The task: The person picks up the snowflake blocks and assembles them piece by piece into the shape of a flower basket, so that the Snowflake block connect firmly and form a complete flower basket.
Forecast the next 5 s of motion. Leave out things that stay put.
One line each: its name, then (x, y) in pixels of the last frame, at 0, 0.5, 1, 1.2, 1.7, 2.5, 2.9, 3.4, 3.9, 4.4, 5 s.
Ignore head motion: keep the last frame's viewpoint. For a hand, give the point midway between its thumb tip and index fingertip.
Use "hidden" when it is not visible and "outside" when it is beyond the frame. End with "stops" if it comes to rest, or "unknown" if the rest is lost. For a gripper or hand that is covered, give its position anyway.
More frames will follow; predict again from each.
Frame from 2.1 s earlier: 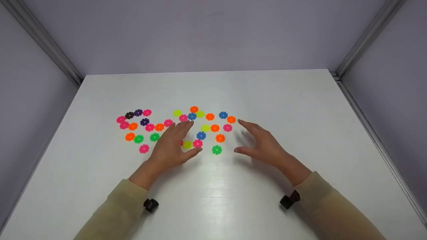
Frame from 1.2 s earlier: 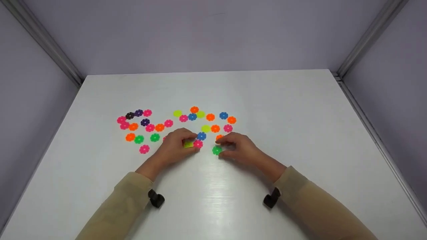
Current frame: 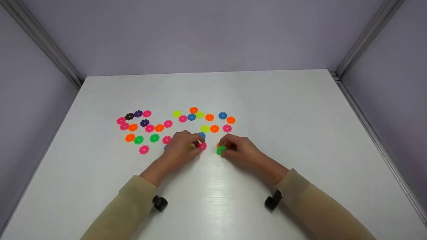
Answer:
green snowflake block: (221, 150) (232, 146) (235, 149) (233, 152) (232, 153) (233, 150) (239, 145) (239, 147) (238, 147) (235, 151) (234, 153)
pink snowflake block: (202, 146) (216, 143) (223, 149) (223, 152) (222, 154) (227, 154) (234, 152) (233, 153) (233, 154) (230, 158) (229, 160)
orange snowflake block: (221, 141) (221, 141) (221, 141) (221, 141) (221, 141) (221, 141) (221, 141) (223, 143) (226, 143) stops
left hand: (206, 147) (219, 142) (225, 149) (225, 151) (224, 155) (228, 155) (221, 145) (222, 145) (224, 147) (225, 152) (226, 154)
right hand: (221, 149) (233, 143) (236, 147) (234, 149) (233, 151) (236, 147) (241, 142) (240, 143) (240, 144) (236, 147) (236, 149)

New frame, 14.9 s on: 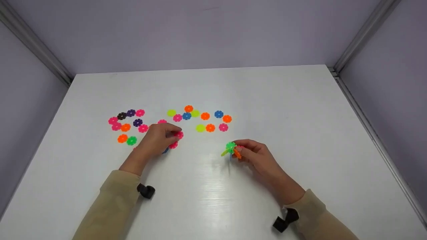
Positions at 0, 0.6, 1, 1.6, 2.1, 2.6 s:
green snowflake block: (231, 147) (230, 148) (229, 148) (226, 152) (227, 156) (227, 152)
blue snowflake block: (232, 156) (231, 156) (229, 157) (226, 161) (227, 165) (228, 161)
yellow snowflake block: (224, 153) (224, 153) (223, 154) (220, 159) stops
pink snowflake block: (179, 135) (178, 134) (192, 136) (217, 152) stops
left hand: (182, 134) (180, 134) (195, 135) (219, 153) stops
right hand: (235, 145) (234, 145) (233, 146) (231, 151) (230, 154) (231, 149)

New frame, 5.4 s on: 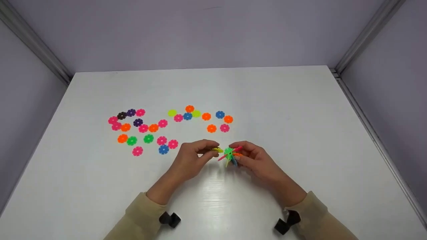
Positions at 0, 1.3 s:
yellow snowflake block: (218, 149) (222, 157)

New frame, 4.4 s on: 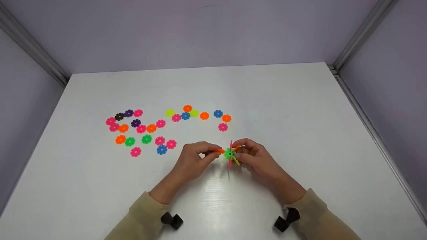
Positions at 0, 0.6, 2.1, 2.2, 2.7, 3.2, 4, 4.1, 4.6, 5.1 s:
green snowflake block: (230, 154) (229, 151) (236, 144) (237, 143) (238, 142) (237, 144) (230, 149) (230, 149) (231, 152) (231, 153)
pink snowflake block: (231, 145) (231, 142) (234, 136) (234, 135) (235, 134) (234, 136) (225, 141) (225, 142) (224, 145) (223, 148)
orange snowflake block: (237, 148) (236, 145) (240, 137) (241, 137) (242, 136) (241, 137) (231, 140) (231, 141) (230, 143) (229, 145)
blue snowflake block: (238, 154) (237, 151) (244, 142) (246, 141) (247, 141) (246, 142) (238, 145) stops
yellow snowflake block: (236, 161) (236, 159) hidden hidden hidden hidden (236, 151) stops
pink snowflake block: (230, 163) (231, 160) (239, 153) (241, 152) (242, 150) (241, 152) (235, 157) (235, 157) (237, 159) (237, 160)
yellow snowflake block: (224, 160) (223, 158) (232, 152) (234, 151) (236, 150) (235, 151) (229, 158) (229, 159) (230, 161) (231, 163)
orange snowflake block: (220, 151) (219, 150) (228, 146) (229, 145) (230, 144) (229, 145) (223, 153) (223, 154) (223, 158) (224, 160)
pink snowflake block: (223, 127) (223, 127) (223, 127) (223, 127) (223, 127) (218, 134) (219, 147) (220, 149) (221, 152) (222, 154)
left hand: (222, 151) (222, 152) (219, 136) (218, 131) (224, 125) (223, 131) (220, 147) (221, 148) (222, 152) (225, 154)
right hand: (233, 150) (234, 148) (239, 138) (241, 137) (242, 135) (241, 136) (235, 142) (235, 143) (234, 147) (232, 148)

